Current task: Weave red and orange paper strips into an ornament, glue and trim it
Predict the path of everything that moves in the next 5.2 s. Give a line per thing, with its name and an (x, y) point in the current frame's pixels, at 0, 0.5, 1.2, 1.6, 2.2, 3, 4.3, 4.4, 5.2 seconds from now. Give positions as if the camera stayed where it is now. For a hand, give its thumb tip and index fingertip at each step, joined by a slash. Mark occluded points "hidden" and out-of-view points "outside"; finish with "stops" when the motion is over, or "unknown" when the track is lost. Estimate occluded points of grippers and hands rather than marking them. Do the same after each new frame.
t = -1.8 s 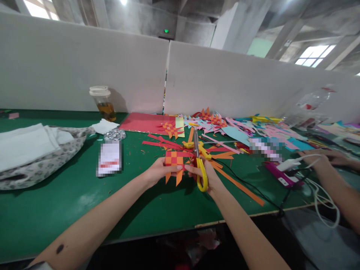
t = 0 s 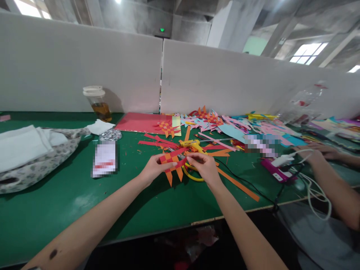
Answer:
red and orange woven paper ornament: (170, 161) (173, 165) (176, 174) (171, 168) (168, 165) stops
scissors with yellow and red handles: (190, 167) (190, 167) (190, 167) (191, 165) (202, 155) (184, 165) stops
left hand: (177, 163)/(175, 159) (177, 161)/(176, 160) (180, 168)/(177, 165) (175, 159)/(173, 156) (170, 155)/(169, 153) (171, 156)/(168, 158) stops
right hand: (187, 158)/(186, 158) (184, 160)/(189, 150) (185, 159)/(188, 149) (194, 169)/(193, 160) (196, 157)/(201, 157) (182, 166)/(190, 161) stops

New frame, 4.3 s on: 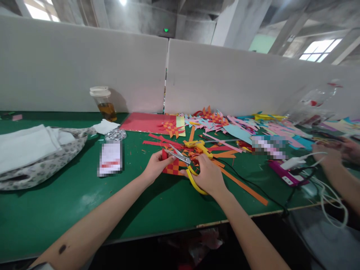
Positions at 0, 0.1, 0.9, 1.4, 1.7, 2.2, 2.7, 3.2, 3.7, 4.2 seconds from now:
red and orange woven paper ornament: (172, 167) (172, 166) (172, 168) (171, 167) (171, 167) (168, 163) (167, 165) (172, 177) (171, 174) (178, 163)
left hand: (176, 157)/(173, 157) (176, 157)/(173, 157) (176, 156)/(173, 158) (176, 155)/(173, 156) (176, 155)/(173, 155) (171, 150)/(169, 152) (174, 154)/(172, 156) (183, 172)/(182, 174) (180, 163)/(178, 163) (182, 166)/(181, 160)
right hand: (186, 168)/(195, 163) (186, 168)/(195, 163) (185, 168)/(194, 164) (185, 167)/(194, 164) (188, 163)/(196, 163) (190, 164)/(197, 162) (200, 163)/(204, 157) (187, 163)/(187, 166) (182, 170)/(185, 175) (189, 161)/(191, 160)

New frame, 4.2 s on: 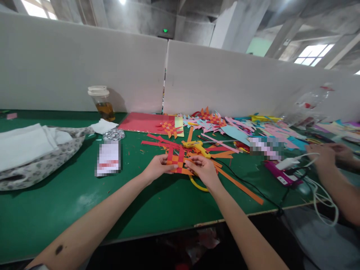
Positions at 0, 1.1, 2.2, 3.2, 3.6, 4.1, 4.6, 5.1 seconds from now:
red and orange woven paper ornament: (176, 163) (189, 154) (170, 145) (173, 152) stops
yellow hot glue gun: (196, 146) (196, 146) (197, 146) (201, 135) (188, 140) (186, 141) (195, 138) (194, 139)
left hand: (180, 166)/(179, 161) (173, 154)/(171, 157) (164, 149)/(162, 147) (171, 154)/(168, 149) (171, 153)/(169, 151) (171, 152)/(169, 152) (160, 146)/(157, 144) (153, 145)/(149, 134)
right hand: (187, 161)/(189, 160) (200, 151)/(198, 153) (196, 149)/(204, 147) (202, 144)/(210, 147) (191, 149)/(200, 152) (190, 150)/(197, 152) (196, 145)/(205, 147) (194, 146)/(204, 146)

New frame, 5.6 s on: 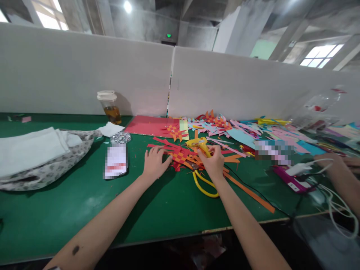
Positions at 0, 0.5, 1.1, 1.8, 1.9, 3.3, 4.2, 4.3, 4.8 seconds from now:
yellow hot glue gun: (199, 144) (197, 146) (196, 146) (194, 147) (194, 147) (194, 147) (195, 145) (198, 144) (190, 145)
left hand: (170, 157)/(168, 153) (173, 156)/(173, 158) (174, 156)/(174, 158) (174, 156)/(174, 157) (174, 156)/(174, 157) (173, 156)/(173, 158) (173, 156)/(173, 158) (172, 156)/(172, 158) (194, 156)/(193, 155)
right hand: (199, 151)/(209, 152) (198, 152)/(206, 152) (199, 152)/(205, 153) (198, 152)/(204, 154) (198, 152)/(204, 154) (200, 153)/(204, 156) (199, 152)/(204, 153) (199, 151)/(206, 152) (196, 153)/(195, 151)

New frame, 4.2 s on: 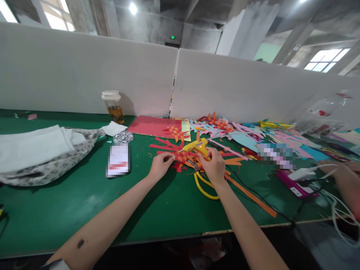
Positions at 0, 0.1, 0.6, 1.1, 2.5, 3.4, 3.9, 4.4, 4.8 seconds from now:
yellow hot glue gun: (197, 146) (200, 145) (192, 147) (195, 148) (197, 149) (194, 153) stops
left hand: (175, 157)/(175, 158) (174, 157)/(174, 159) (196, 157)/(195, 156) (200, 160)/(193, 155) (211, 188)/(201, 192) (208, 185)/(200, 190) stops
right hand: (201, 154)/(206, 155) (201, 153)/(208, 154) (199, 154)/(197, 152) (219, 144)/(214, 145) (194, 155)/(196, 158) (197, 158)/(197, 160) (195, 157)/(196, 159) (195, 158)/(196, 160) (196, 160)/(195, 164)

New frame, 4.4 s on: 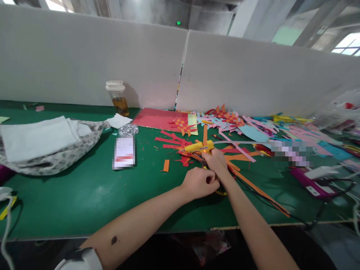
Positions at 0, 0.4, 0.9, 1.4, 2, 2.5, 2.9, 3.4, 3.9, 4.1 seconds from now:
yellow hot glue gun: (201, 148) (202, 148) (203, 146) (204, 143) (209, 145) (215, 143) (221, 147) (226, 150) stops
left hand: (216, 181)/(208, 185) (216, 181)/(209, 186) (216, 181)/(210, 187) (153, 121)/(153, 124) (122, 132)/(121, 131) (123, 128)/(120, 128) (171, 140)/(167, 142) (196, 141)/(192, 146) (179, 141)/(178, 144) (176, 143)/(173, 146)
right hand: (203, 152)/(204, 154) (204, 154)/(203, 158) (203, 150)/(205, 148) (205, 143)/(207, 145) (212, 140)/(215, 154) (219, 139)/(223, 152) (227, 143)/(228, 152) (198, 143)/(197, 138) (195, 146)/(194, 148) (191, 152)/(191, 154)

